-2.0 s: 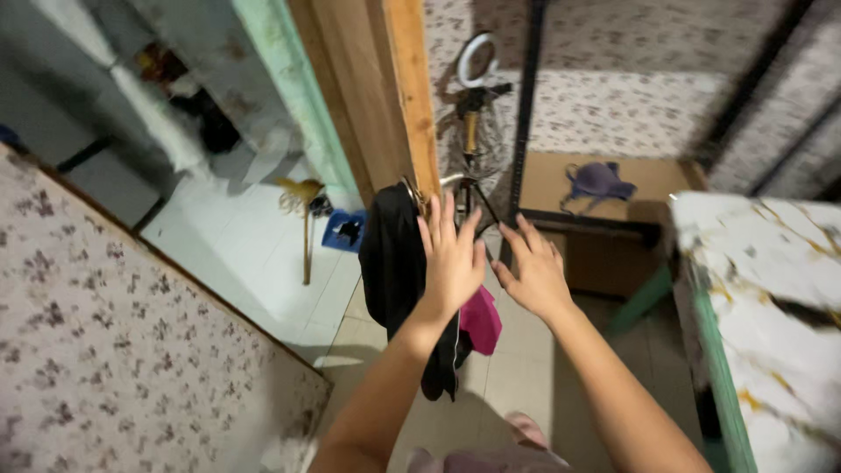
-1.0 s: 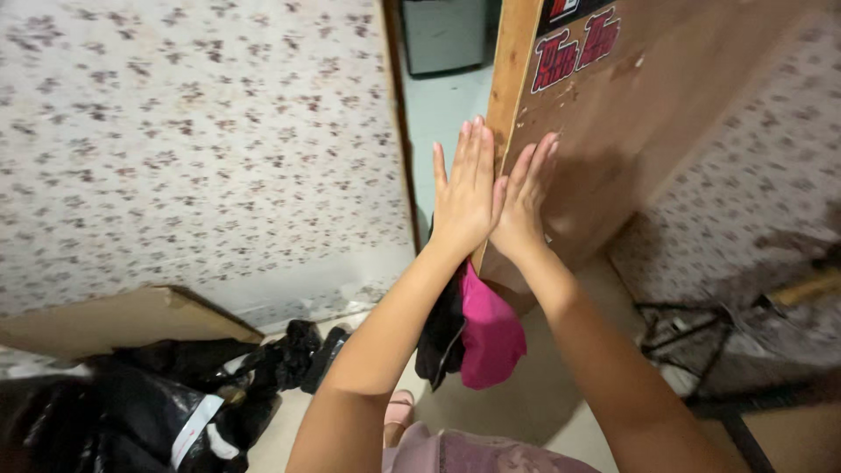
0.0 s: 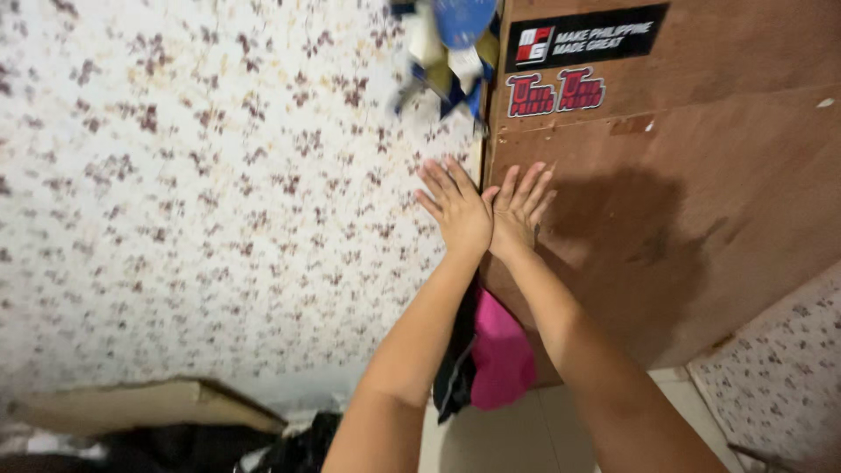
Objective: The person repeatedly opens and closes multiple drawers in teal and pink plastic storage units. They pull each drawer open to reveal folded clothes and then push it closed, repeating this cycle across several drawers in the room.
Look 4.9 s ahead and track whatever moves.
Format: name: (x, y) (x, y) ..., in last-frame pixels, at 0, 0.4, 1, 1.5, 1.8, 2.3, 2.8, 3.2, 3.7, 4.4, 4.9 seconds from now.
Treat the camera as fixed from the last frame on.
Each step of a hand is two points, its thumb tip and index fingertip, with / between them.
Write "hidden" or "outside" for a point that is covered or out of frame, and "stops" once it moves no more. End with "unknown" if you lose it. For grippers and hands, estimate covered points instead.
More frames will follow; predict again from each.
brown wooden door: (657, 184) (651, 180) (659, 231) (644, 227) (644, 227) (644, 227) (644, 227) hidden hidden hidden hidden
left hand: (496, 189)/(448, 164) (495, 183)/(451, 159) (485, 248)/(447, 207) (490, 292)/(466, 247) (475, 334)/(455, 290) (422, 443)/(384, 406) outside outside outside unknown
right hand: (484, 194)/(517, 164) (487, 191)/(513, 158) (489, 265)/(520, 203) (493, 276)/(533, 232) (473, 322)/(505, 277) (421, 431)/(434, 373) outside outside outside unknown

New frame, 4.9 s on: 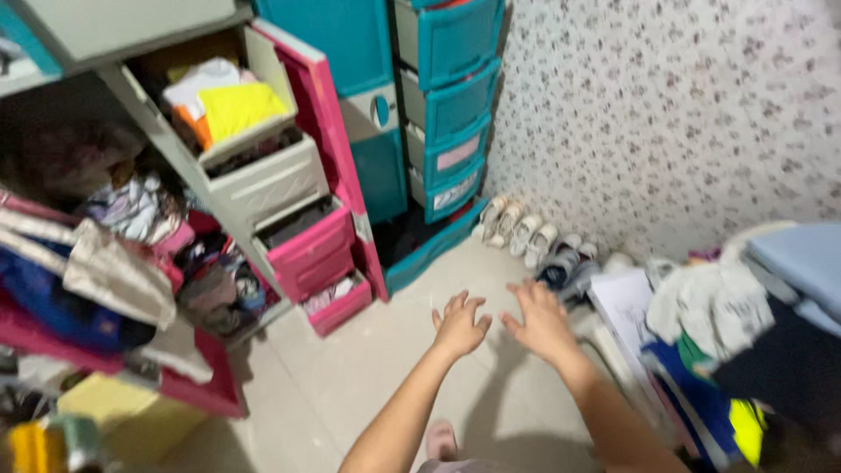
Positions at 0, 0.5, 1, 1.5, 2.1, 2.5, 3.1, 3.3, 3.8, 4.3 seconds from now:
teal drawer with orange and white clothes: (460, 37) (460, 37) (460, 37) (460, 37) (460, 37) (460, 37) (460, 37) (460, 37) (459, 27) (433, 20)
left hand: (489, 318)/(481, 299) (500, 142)/(495, 126) outside outside outside outside outside outside outside outside
right hand: (501, 317)/(510, 283) (503, 139)/(509, 119) outside outside outside outside outside outside outside outside

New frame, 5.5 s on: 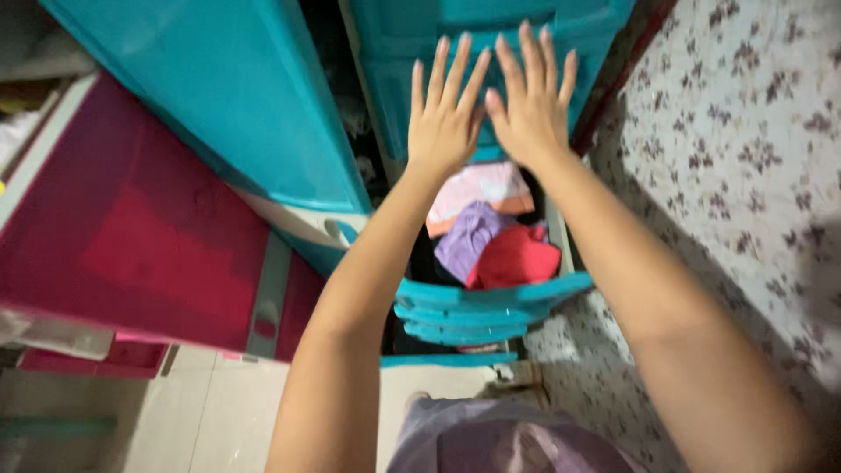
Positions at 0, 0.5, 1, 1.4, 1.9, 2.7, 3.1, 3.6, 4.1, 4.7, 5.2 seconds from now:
teal drawer with purple and red clothes: (491, 289) (489, 287) (485, 248) (485, 206) (479, 189) (476, 176) stops
teal drawer with pink label and yellow clothes: (470, 317) (470, 317) (470, 317) (470, 317) (470, 317) (470, 317) (488, 300) (485, 229) (475, 206) (470, 201) (470, 201)
teal drawer with gray and black clothes: (464, 336) (464, 336) (464, 336) (464, 336) (464, 336) (464, 336) (464, 336) (464, 336) (464, 336) (464, 336) (480, 313)
left hand: (481, 105)/(482, 53) (481, 280)/(475, 250) (474, 232)/(472, 205) (473, 178)/(474, 149) (473, 175)/(477, 154) (457, 331)/(460, 300) (457, 317)/(471, 285) (464, 249)/(469, 213) (466, 219)/(470, 197) (454, 300)/(451, 271) (454, 314)/(457, 295)
right hand: (491, 99)/(502, 45) (487, 285)/(487, 258) (480, 233)/(480, 207) (480, 177)/(482, 152) (480, 167)/(481, 146) (465, 337)/(470, 305) (476, 322)/(488, 285) (472, 250)/(484, 208) (467, 208)/(489, 181) (457, 301)/(470, 277) (460, 314)/(466, 295)

